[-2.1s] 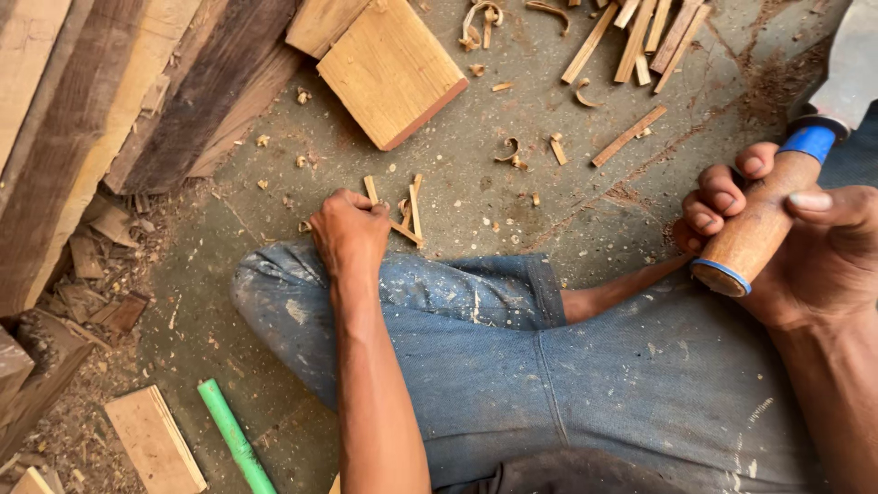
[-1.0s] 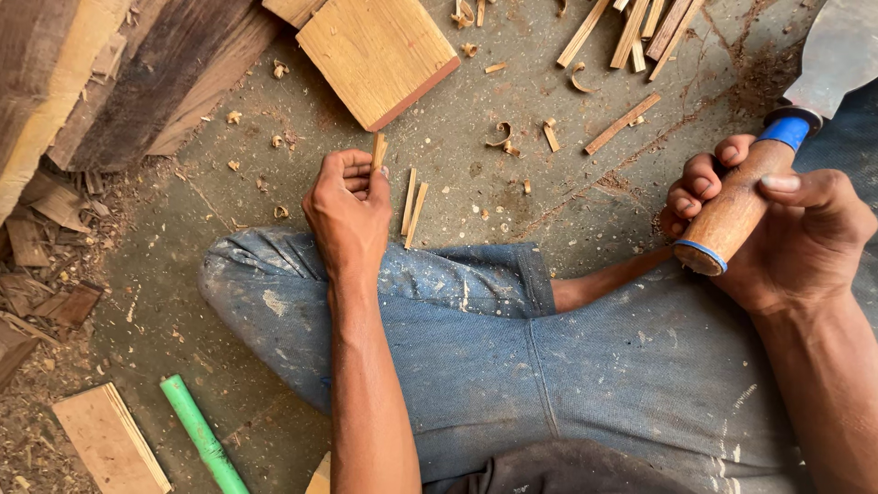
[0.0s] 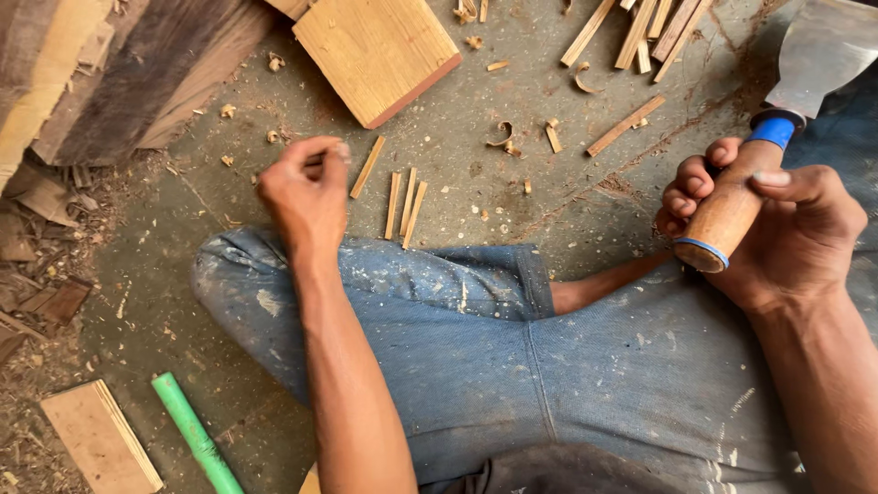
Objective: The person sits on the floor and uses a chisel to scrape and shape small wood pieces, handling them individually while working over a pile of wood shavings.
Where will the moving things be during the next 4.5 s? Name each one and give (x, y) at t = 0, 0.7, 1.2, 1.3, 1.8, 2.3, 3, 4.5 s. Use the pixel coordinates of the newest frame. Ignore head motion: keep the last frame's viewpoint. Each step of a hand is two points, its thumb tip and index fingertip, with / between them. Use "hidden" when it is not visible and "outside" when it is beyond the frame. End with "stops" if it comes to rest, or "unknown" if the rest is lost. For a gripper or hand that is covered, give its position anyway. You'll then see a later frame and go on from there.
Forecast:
wide chisel with wooden handle and blue collar: (772, 132) (773, 131) (762, 131) (766, 129) (763, 146) (753, 151) (819, 152) (790, 157)
thin wood strip: (368, 166) (368, 166) (381, 168) (396, 165) (402, 169) stops
thin wood strip: (392, 204) (392, 204) (396, 193) (399, 188) (405, 196) stops
thin wood strip: (407, 200) (407, 200) (404, 187) (406, 181) (414, 191) stops
thin wood strip: (414, 214) (414, 214) (409, 191) (410, 179) (425, 191) stops
left hand: (339, 150)/(338, 143) (302, 130)/(275, 142) (416, 207)/(376, 167) (416, 200)/(377, 154) (388, 214)/(378, 184) (396, 234)/(382, 178) (617, 84)/(612, 74) (537, 204)/(541, 190)
right hand: (763, 185)/(732, 169) (758, 180)/(728, 162) (761, 176)/(726, 169) (766, 175)/(731, 168) (737, 215)/(706, 180) (731, 225)/(694, 188) (787, 223)/(761, 175) (748, 231)/(733, 192)

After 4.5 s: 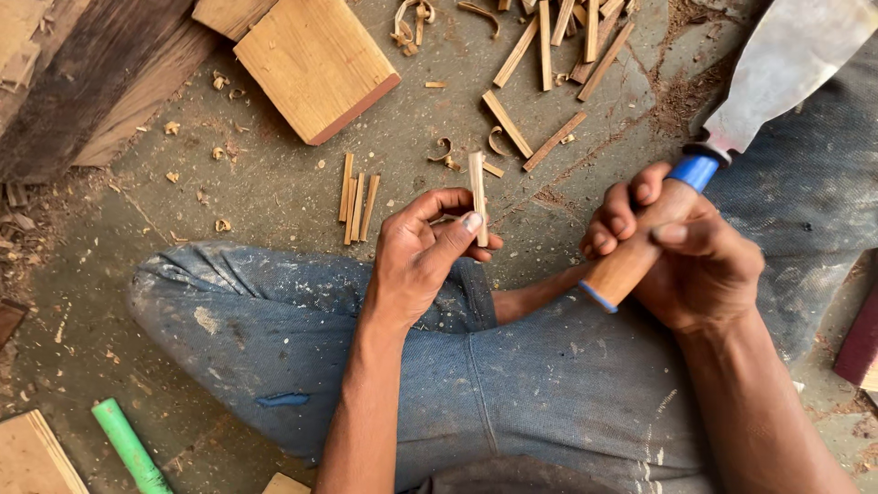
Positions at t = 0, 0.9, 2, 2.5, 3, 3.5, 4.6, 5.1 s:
wide chisel with wooden handle and blue collar: (694, 172) (626, 173) (647, 159) (641, 162) (641, 161) (637, 161) (629, 160) (608, 156)
pale thin wood strip: (477, 199) (484, 211) (468, 209) (473, 199) (472, 215) (469, 206) (294, 31) (304, 44)
left hand: (476, 218)/(482, 205) (480, 218)/(487, 192) (462, 212)/(468, 163) (484, 212)/(487, 186) (461, 191)/(466, 162) (453, 190)/(458, 154) (302, 56)/(291, 55) (312, 54)/(308, 55)
right hand: (662, 240)/(650, 204) (606, 232)/(591, 204) (629, 213)/(614, 183) (628, 214)/(610, 188) (628, 211)/(608, 190) (624, 212)/(603, 189) (621, 208)/(591, 187) (579, 206)/(581, 165)

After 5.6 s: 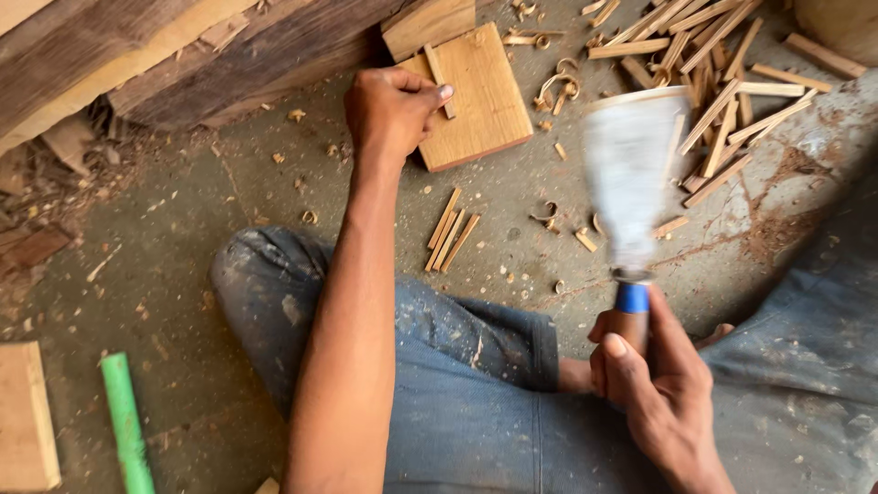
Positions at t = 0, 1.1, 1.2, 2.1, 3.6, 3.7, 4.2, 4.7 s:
wide chisel with wooden handle and blue collar: (631, 295) (518, 245) (519, 244) (495, 201) (535, 244) (537, 246) (541, 244) (522, 200)
pale thin wood strip: (439, 81) (429, 76) (411, 57) stops
left hand: (442, 91)/(434, 97) (451, 89)/(436, 99) (457, 97)/(438, 87) (488, 203)/(471, 124) (537, 254)/(499, 188) (542, 256)/(500, 188) (545, 258)/(499, 183) (528, 215)/(487, 146)
right hand: (613, 338)/(630, 277) (520, 275)/(532, 234) (521, 273)/(532, 234) (493, 229)/(496, 210) (541, 243)/(539, 297) (541, 243)/(542, 300) (540, 242)/(538, 293) (529, 200)/(535, 255)

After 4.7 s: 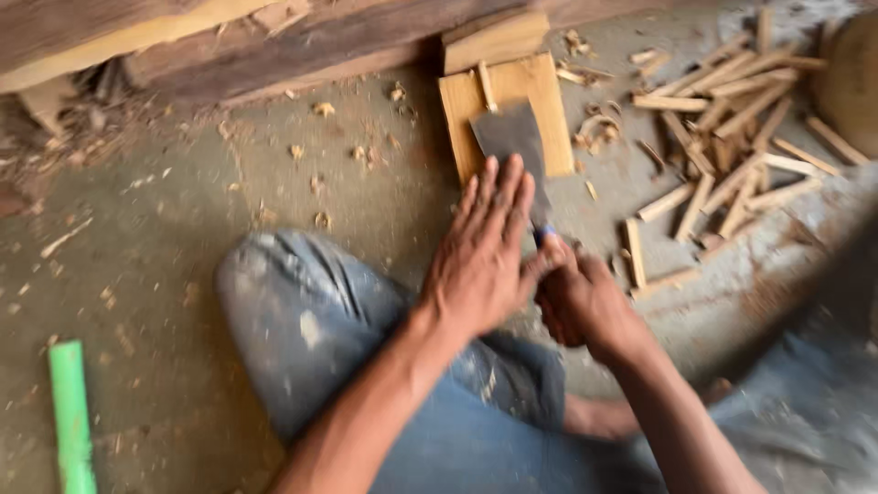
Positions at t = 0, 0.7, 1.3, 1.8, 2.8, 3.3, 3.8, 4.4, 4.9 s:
wide chisel with wooden handle and blue collar: (545, 233) (527, 209) (529, 191) (524, 186) (559, 242) (628, 293) (624, 256) (623, 277) (622, 294)
large square wooden block: (510, 110) (510, 110) (510, 110) (510, 110) (510, 110) (510, 110) (510, 110) (528, 129) (547, 197)
pale thin wood strip: (487, 88) (487, 88) (487, 88) (487, 88) (487, 88) (531, 120) (564, 85) (340, 16) (289, 37)
left hand: (557, 252)/(519, 175) (535, 227)/(508, 154) (550, 212)/(512, 142) (547, 203)/(518, 132) (459, 182)/(452, 153) (532, 132)/(508, 121) (559, 136)/(552, 137) (409, 59)/outside (362, 42)/(388, 17)
right hand: (552, 235)/(549, 289) (539, 219)/(529, 268) (542, 216)/(535, 262) (539, 229)/(520, 260) (575, 231)/(555, 285) (613, 294)/(612, 336) (613, 271)/(664, 250) (505, 186)/(588, 128) (553, 262)/(590, 184)

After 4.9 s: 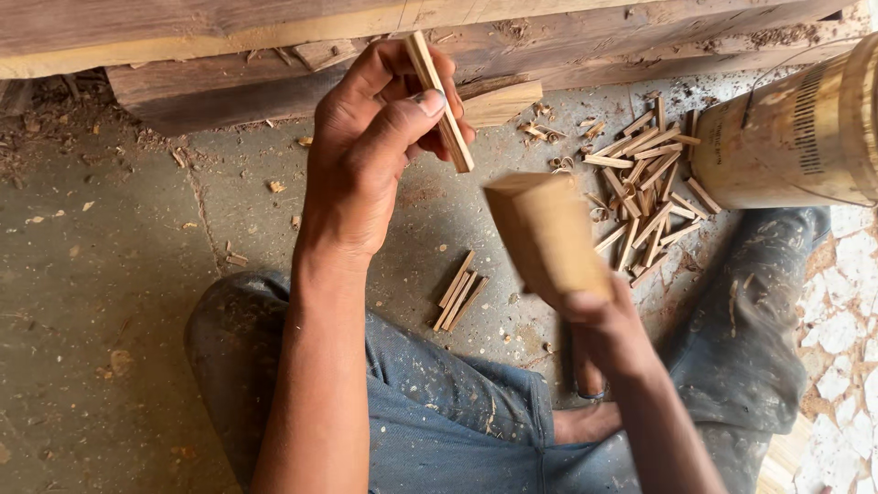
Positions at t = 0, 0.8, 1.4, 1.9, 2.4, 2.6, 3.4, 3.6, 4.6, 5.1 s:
wide chisel with wooden handle and blue collar: (587, 368) (587, 368) (587, 368) (587, 368) (571, 310) (568, 310) stops
large square wooden block: (546, 240) (491, 192) (490, 175) (488, 170) (488, 170) (488, 170) (488, 170) (488, 170) (498, 175) (639, 291)
small wooden block with dark grain: (499, 100) (499, 100) (499, 100) (499, 100) (499, 100) (499, 100) (499, 100) (499, 100) (497, 93) (482, 165)
pale thin wood strip: (440, 102) (453, 116) (420, 108) (458, 153) (450, 168) (449, 158) (426, 149) (408, 133) (474, 114) (423, 121)
left hand: (437, 101)/(449, 80) (449, 116)/(456, 106) (419, 98)/(423, 87) (459, 153)/(452, 143) (459, 165)/(443, 160) (458, 156)/(444, 159) (445, 145)/(432, 142) (412, 139)/(402, 137) (461, 122)/(455, 91) (447, 129)/(434, 143)
right hand: (565, 297)/(556, 227) (508, 245)/(498, 165) (498, 241)/(490, 168) (531, 237)/(568, 175) (546, 343)/(580, 327) (548, 327)/(576, 319) (546, 328)/(573, 324) (543, 315)/(573, 319) (451, 231)/(537, 182) (666, 325)/(627, 291)

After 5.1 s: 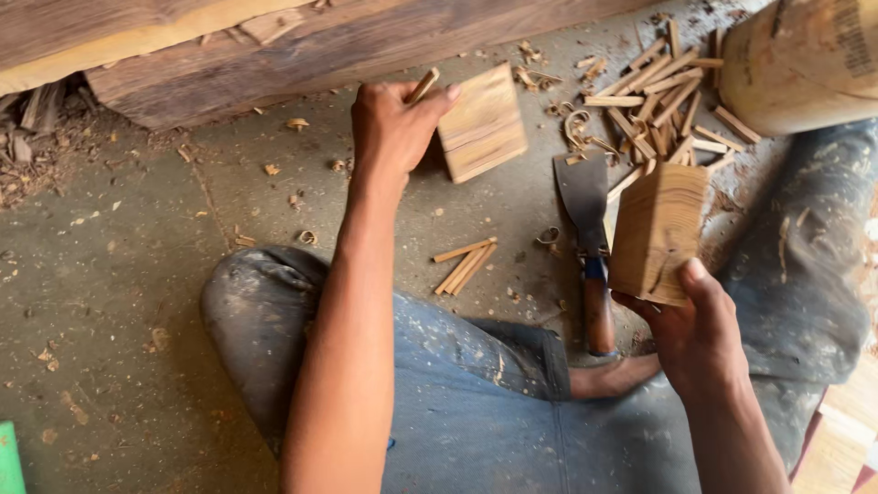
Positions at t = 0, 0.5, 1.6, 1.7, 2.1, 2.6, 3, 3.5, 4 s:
large square wooden block: (658, 233) (687, 285) (611, 283) (609, 282) (606, 284) (652, 288) (555, 137) (444, 72) (469, 61)
small wooden block with dark grain: (481, 123) (461, 121) (445, 112) (449, 98) (454, 94) (471, 147) (473, 171) stops
pale thin wood strip: (420, 88) (429, 128) (421, 91) (399, 73) (414, 99) (434, 147) (412, 142) (395, 126) (410, 114)
left hand: (442, 91)/(433, 108) (477, 169)/(408, 105) (380, 105)/(428, 46) (391, 97)/(401, 33) (442, 132)/(405, 45) (458, 195)/(421, 94) (475, 192)/(395, 102) (428, 131)/(396, 118) (421, 118)/(400, 115)
right hand: (691, 267)/(653, 238) (737, 320)/(670, 263) (619, 318)/(606, 272) (615, 318)/(607, 271) (604, 323)/(606, 270) (670, 322)/(632, 273) (622, 173)/(575, 118) (516, 49)/(514, 46) (487, 87)/(499, 62)

